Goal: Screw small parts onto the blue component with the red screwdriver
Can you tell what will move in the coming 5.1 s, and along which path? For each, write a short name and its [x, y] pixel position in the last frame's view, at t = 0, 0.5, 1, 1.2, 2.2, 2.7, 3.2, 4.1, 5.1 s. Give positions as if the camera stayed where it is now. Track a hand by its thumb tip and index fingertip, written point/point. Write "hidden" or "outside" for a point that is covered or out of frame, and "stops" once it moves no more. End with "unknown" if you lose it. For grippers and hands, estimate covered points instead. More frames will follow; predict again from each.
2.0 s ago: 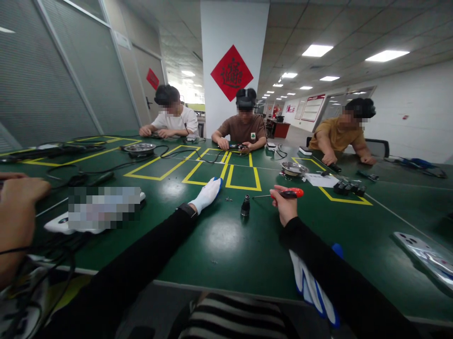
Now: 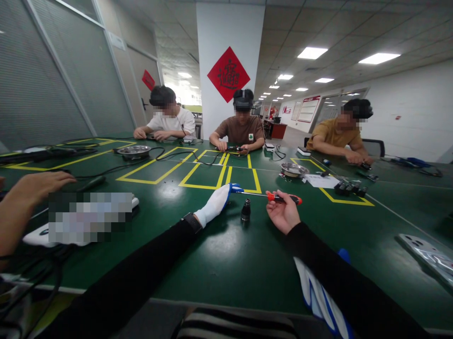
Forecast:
red and black screwdriver: [279, 198] [279, 198] [279, 197] [272, 202] [261, 230] stops
left hand: [230, 186]/[240, 191] [232, 187]/[239, 194] [233, 188]/[237, 193] [230, 185]/[235, 188] [239, 194]/[244, 194] [248, 202]/[253, 204] [247, 204]/[242, 179] [250, 218]/[251, 203] [249, 218]/[252, 199]
right hand: [277, 192]/[276, 194] [276, 192]/[276, 194] [276, 191]/[275, 192] [263, 201]/[263, 195] [264, 201]/[258, 196] [254, 209]/[253, 206] [265, 200]/[265, 201] [251, 212]/[251, 215] [252, 213]/[251, 214]

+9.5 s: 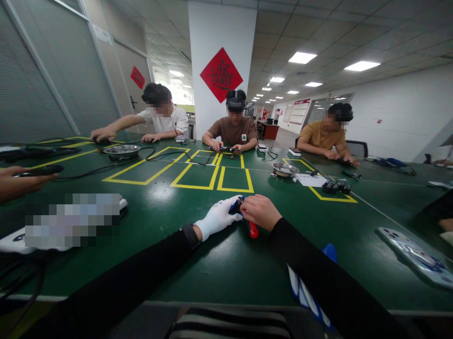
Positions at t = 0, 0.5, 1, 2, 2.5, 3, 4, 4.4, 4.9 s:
red and black screwdriver: [253, 228] [253, 228] [248, 224] [285, 186] [273, 192] [274, 192] [275, 186] [272, 186] [273, 183]
left hand: [242, 215]/[243, 199] [242, 216]/[244, 196] [205, 179]/[221, 174] [246, 217]/[240, 188] [244, 216]/[247, 197] [244, 215]/[246, 198] stops
right hand: [243, 211]/[243, 212] [256, 206]/[248, 207] [256, 219]/[245, 218] [275, 191]/[270, 190] [259, 198]/[257, 196] [259, 198]/[257, 195] [262, 189]/[261, 186] [255, 193]/[256, 191] [257, 191]/[257, 187]

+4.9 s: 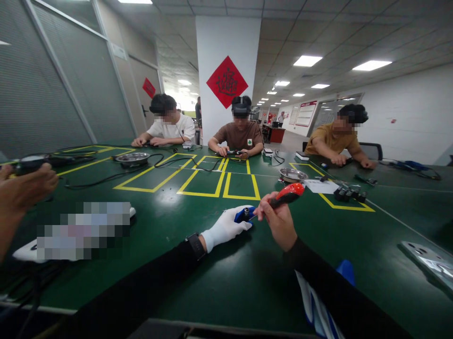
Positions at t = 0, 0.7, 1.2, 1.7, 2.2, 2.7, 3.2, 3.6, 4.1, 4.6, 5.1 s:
red and black screwdriver: [283, 198] [278, 195] [280, 195] [271, 195] [279, 196] [286, 201] [284, 195] [283, 209] [285, 204] [293, 207] [288, 207]
left hand: [252, 225]/[256, 210] [252, 225]/[256, 208] [253, 225]/[255, 209] [252, 224]/[255, 210] [252, 225]/[254, 208] [252, 228]/[254, 207] [251, 225]/[255, 211] [252, 225]/[256, 212] [251, 225]/[256, 212] [254, 233]/[248, 198] [249, 227]/[249, 204]
right hand: [264, 203]/[264, 198] [268, 202]/[266, 189] [268, 204]/[263, 197] [264, 205]/[261, 195] [263, 207]/[259, 199] [266, 207]/[262, 204] [266, 203]/[266, 198] [258, 210]/[266, 211] [262, 206]/[263, 210] [296, 198]/[287, 209] [288, 197]/[285, 213]

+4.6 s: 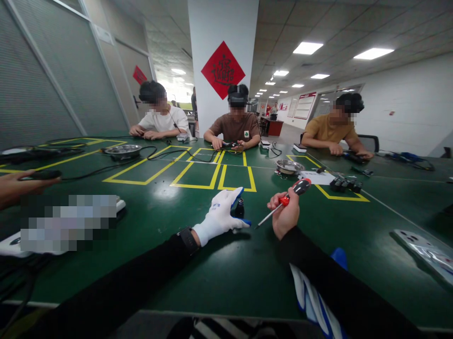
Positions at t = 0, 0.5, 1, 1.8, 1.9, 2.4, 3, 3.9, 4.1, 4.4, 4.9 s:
red and black screwdriver: [289, 197] [283, 196] [280, 197] [280, 195] [271, 198] [265, 199] [260, 200] stops
left hand: [248, 224]/[243, 189] [244, 218]/[244, 195] [241, 219]/[238, 190] [219, 191]/[215, 186] [222, 194]/[217, 187] [225, 199]/[218, 189] [226, 201]/[218, 189] [218, 197]/[220, 193] [221, 198]/[219, 190] [222, 198]/[219, 190] [224, 212]/[226, 196]
right hand: [292, 188]/[282, 199] [283, 187]/[279, 203] [282, 187]/[277, 204] [265, 193]/[270, 188] [258, 197]/[262, 190] [255, 196]/[257, 194] [252, 198]/[253, 197] [253, 196]/[254, 195] [251, 197]/[252, 196] [252, 197]/[253, 196] [255, 196]/[255, 195]

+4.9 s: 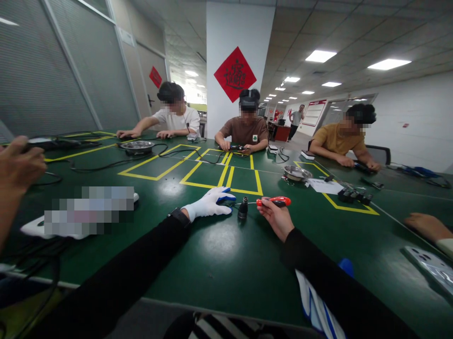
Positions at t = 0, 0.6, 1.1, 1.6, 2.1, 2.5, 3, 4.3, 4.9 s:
red and black screwdriver: [270, 202] [270, 201] [271, 201] [272, 201] [272, 201] [274, 200] [274, 199] [258, 220] [258, 220]
tiny screw: hidden hidden hidden hidden hidden [235, 195] [236, 194] [250, 209] hidden
left hand: [231, 213]/[234, 198] [234, 205]/[236, 198] [235, 205]/[235, 199] [234, 204]/[234, 201] [234, 205]/[234, 201] [233, 198]/[233, 188] [232, 196]/[235, 196] [247, 213]/[251, 211] [239, 197]/[230, 173]
right hand: [263, 200]/[263, 199] [263, 198]/[263, 197] [265, 198]/[265, 197] [265, 198]/[265, 197] [266, 198]/[265, 197] [268, 197]/[268, 196] [269, 197]/[270, 195] [255, 212]/[248, 210] [260, 207]/[256, 206]

